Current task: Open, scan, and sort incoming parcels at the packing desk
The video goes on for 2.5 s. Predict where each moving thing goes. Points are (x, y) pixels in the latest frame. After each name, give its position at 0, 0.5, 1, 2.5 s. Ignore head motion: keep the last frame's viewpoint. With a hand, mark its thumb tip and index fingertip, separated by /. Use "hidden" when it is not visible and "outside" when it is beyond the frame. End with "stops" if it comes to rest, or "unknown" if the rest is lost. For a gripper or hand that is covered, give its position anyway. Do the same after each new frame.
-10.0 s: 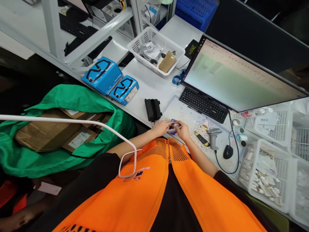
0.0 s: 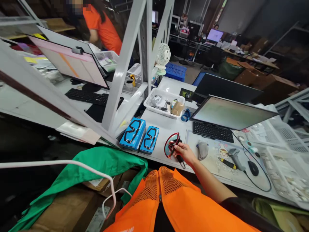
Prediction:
red-framed glasses: (172, 146) (176, 148) (177, 151) (169, 149)
right hand: (174, 145)/(173, 148) (178, 146)/(177, 150) (177, 151)/(176, 155) (170, 150)/(172, 154)

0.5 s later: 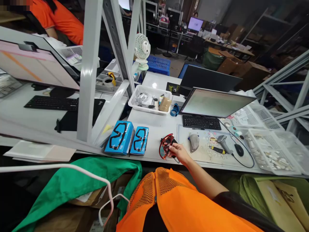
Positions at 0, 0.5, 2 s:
red-framed glasses: (167, 146) (167, 149) (160, 148)
right hand: (168, 144)/(168, 148) (167, 149)/(167, 153) (161, 150)/(163, 152)

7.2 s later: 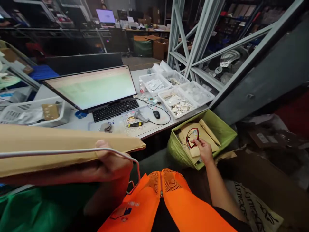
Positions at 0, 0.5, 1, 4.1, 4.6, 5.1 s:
red-framed glasses: (193, 138) (233, 138) (241, 145) (208, 124) (178, 120) (133, 134)
cardboard sheet with white labels: hidden hidden (183, 54) (179, 100) (182, 98) (182, 98)
right hand: (195, 140)/(193, 141) (236, 140)/(230, 142) (244, 149)/(238, 149) (209, 123)/(207, 127) (180, 121)/(178, 123) (138, 137)/(136, 139)

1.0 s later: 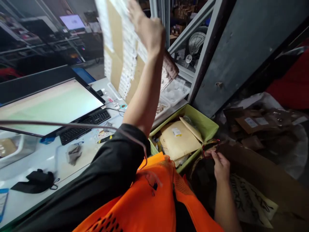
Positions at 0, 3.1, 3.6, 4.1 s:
red-framed glasses: (211, 147) (178, 125) (139, 130) (90, 157)
cardboard sheet with white labels: (128, 52) (153, 101) (156, 99) (156, 99)
left hand: (146, 24)/outside (140, 110)/(137, 110) (126, 137)/(124, 133) (89, 156)/(99, 156)
right hand: (212, 151)/(209, 151) (177, 125)/(178, 129) (140, 131)/(141, 133) (96, 159)/(96, 161)

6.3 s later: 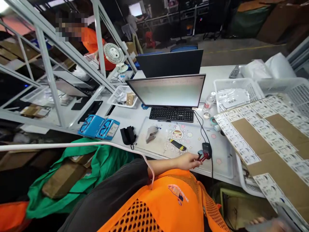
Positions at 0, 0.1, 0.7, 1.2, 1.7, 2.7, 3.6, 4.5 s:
red-framed glasses: (202, 156) (197, 154) (135, 150) (134, 154) (139, 149) (142, 141) (155, 139) (158, 125)
grey barcode scanner: hidden (257, 188) (180, 135) (174, 132) stops
left hand: (200, 165)/(201, 166) (195, 163)/(194, 164) (136, 154)/(140, 154) (133, 157)/(137, 157) (139, 152)/(143, 153) (141, 145)/(144, 146) (155, 142)/(157, 143) (145, 136)/(149, 137)

